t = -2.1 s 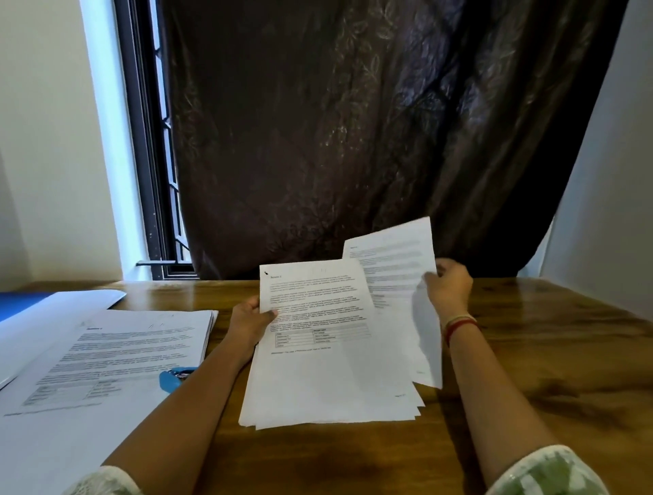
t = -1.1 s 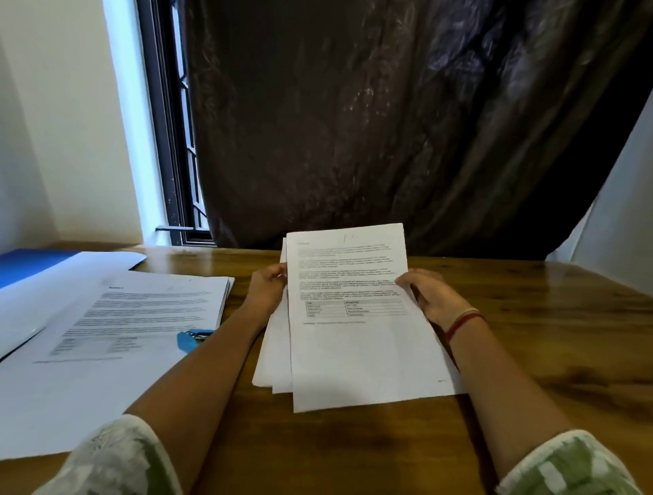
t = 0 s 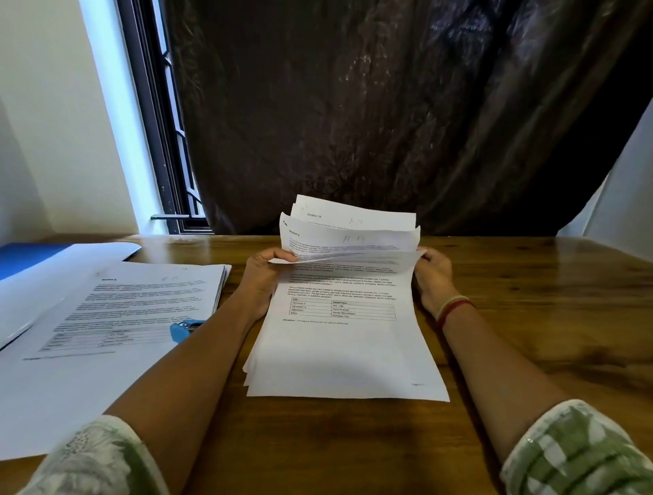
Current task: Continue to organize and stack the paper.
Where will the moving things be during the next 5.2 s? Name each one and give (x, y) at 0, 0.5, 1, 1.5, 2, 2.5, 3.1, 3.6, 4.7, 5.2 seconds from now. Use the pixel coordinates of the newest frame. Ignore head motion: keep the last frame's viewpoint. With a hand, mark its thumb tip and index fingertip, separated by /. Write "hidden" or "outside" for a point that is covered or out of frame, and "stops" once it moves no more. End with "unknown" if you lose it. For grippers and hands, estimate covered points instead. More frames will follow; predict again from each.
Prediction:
stack of printed papers: (345, 311) (346, 312) (340, 312) (342, 314) (282, 327) (353, 314) (352, 314) (347, 316) (347, 320) (342, 318)
printed paper sheet: (357, 215) (369, 214) (422, 251) (486, 132) (373, 311) hidden hidden hidden hidden hidden
printed paper sheet: hidden hidden hidden hidden hidden hidden hidden hidden (394, 214) (435, 274)
left hand: (304, 263)/(300, 259) (300, 264)/(296, 262) (290, 276)/(296, 261) (296, 274)/(300, 264) (289, 263)/(295, 265) (297, 265)/(284, 240) (297, 270)/(300, 263) (293, 264)/(295, 259) (288, 268)/(295, 253) (283, 267)/(287, 260)
right hand: (405, 255)/(405, 253) (404, 245)/(399, 246) (472, 229)/(462, 234) (567, 149)/(549, 136) (417, 260)/(409, 258) (397, 264)/(391, 258) (397, 259)/(385, 256) (407, 243)/(401, 249) (411, 241)/(407, 251) (452, 250)/(454, 249)

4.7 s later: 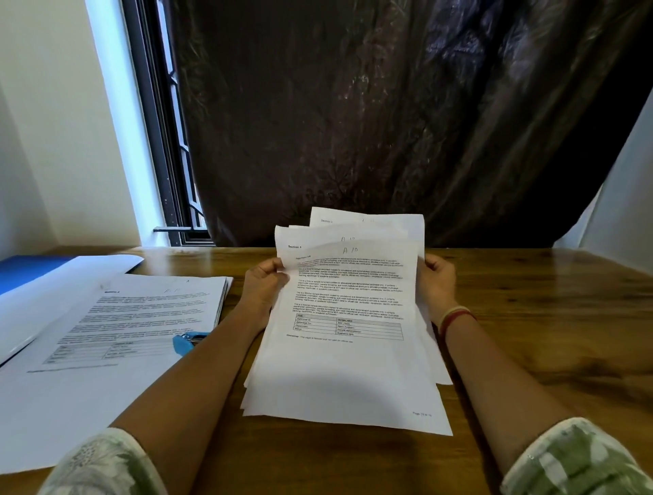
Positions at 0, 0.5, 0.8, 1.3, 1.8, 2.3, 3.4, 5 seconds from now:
printed paper sheet: (393, 227) (434, 285) (484, 188) (442, 213) (362, 219) (349, 235) hidden hidden
left hand: (289, 280)/(296, 265) (284, 278)/(288, 272) (287, 281)/(293, 274) (282, 275)/(285, 275) (281, 277)/(285, 271) (284, 255)/(284, 263) (296, 268)/(299, 260) (297, 273)/(296, 271)
right hand: (409, 253)/(405, 263) (450, 262)/(452, 261) (554, 206)/(545, 194) (495, 225)/(494, 214) (405, 253)/(399, 251) (393, 270)/(385, 274) (405, 259)/(400, 261) (513, 247)/(523, 235)

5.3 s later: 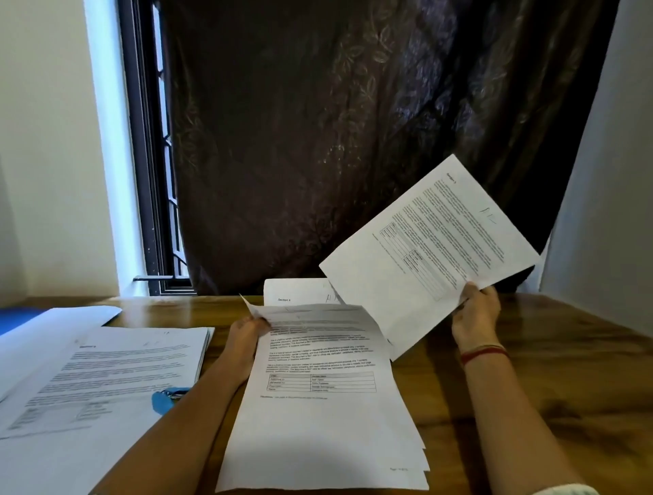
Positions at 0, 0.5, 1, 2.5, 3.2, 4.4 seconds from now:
stack of printed papers: (321, 388) (321, 384) (322, 381) (321, 364) (330, 381) (324, 368)
printed paper sheet: (428, 255) (420, 260) (382, 283) hidden hidden hidden
left hand: (275, 324)/(277, 320) (272, 326)/(274, 317) (269, 327)/(271, 318) (263, 326)/(265, 314) (271, 330)/(266, 306) (271, 333)/(258, 318)
right hand: (464, 282)/(469, 268) (458, 277)/(457, 265) (419, 279)/(416, 275) (352, 312)/(351, 312) (349, 352)/(340, 328) (376, 324)/(376, 317)

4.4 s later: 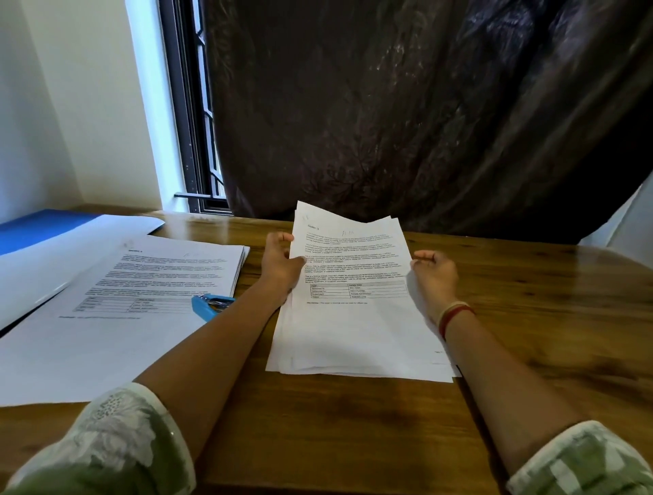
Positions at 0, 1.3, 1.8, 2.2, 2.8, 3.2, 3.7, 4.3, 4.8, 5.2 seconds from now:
left hand: (305, 257)/(293, 240) (310, 250)/(313, 252) (307, 245)/(308, 248) (315, 256)/(311, 243) (308, 244)/(310, 249) (306, 247)/(309, 250) (311, 245)/(305, 242) (306, 243)/(309, 245) (305, 245)/(308, 245) (309, 251)/(308, 242)
right hand: (414, 260)/(415, 253) (427, 232)/(407, 251) (408, 251)/(416, 248) (407, 246)/(398, 249) (403, 246)/(409, 244) (418, 241)/(427, 248) (413, 248)/(405, 248) (405, 256)/(423, 243) (417, 233)/(415, 232) (416, 249)/(397, 242)

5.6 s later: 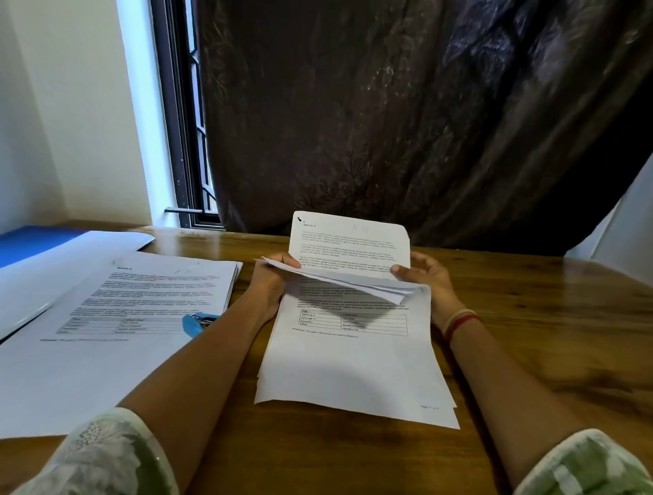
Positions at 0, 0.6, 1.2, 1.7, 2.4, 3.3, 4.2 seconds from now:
stack of printed papers: (351, 322) (347, 325) (356, 303) (352, 280) (368, 184) (363, 206) (363, 203)
left hand: (306, 261)/(305, 261) (302, 261)/(297, 259) (303, 273)/(285, 253) (302, 249)/(308, 244) (331, 206)/(316, 183) (301, 245)/(300, 228) (301, 251)/(298, 233)
right hand: (390, 268)/(400, 256) (402, 258)/(390, 256) (393, 275)/(386, 266) (392, 266)/(388, 252) (404, 199)/(403, 181) (405, 246)/(413, 222) (401, 256)/(405, 237)

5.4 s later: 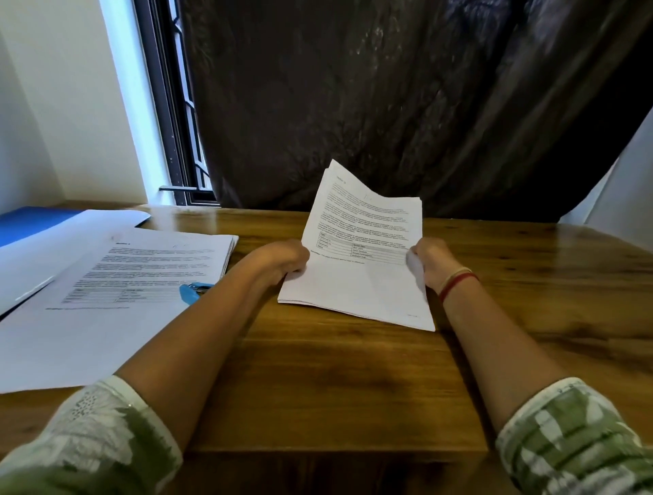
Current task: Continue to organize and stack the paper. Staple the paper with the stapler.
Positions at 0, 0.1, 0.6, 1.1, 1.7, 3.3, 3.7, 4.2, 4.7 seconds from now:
stack of printed papers: (362, 255) (362, 257) (340, 280) (332, 292) (341, 301) (362, 349) stops
small blue stapler: (193, 293) (193, 293) (193, 293) (193, 293) (193, 293) (193, 293) (193, 293) (192, 296) (322, 182)
left hand: (295, 264)/(302, 260) (297, 269)/(305, 261) (286, 222)/(297, 222) (271, 224)/(272, 202) (266, 220)/(274, 222) (332, 248)/(332, 251) (325, 245)/(324, 248) unknown
right hand: (416, 248)/(407, 247) (417, 245)/(400, 246) (385, 258)/(373, 250) (375, 262)/(361, 256) (366, 263)/(360, 262) (339, 235)/(337, 237) (306, 202)/(310, 188) (185, 306)/(200, 282) (328, 179)/(318, 176)

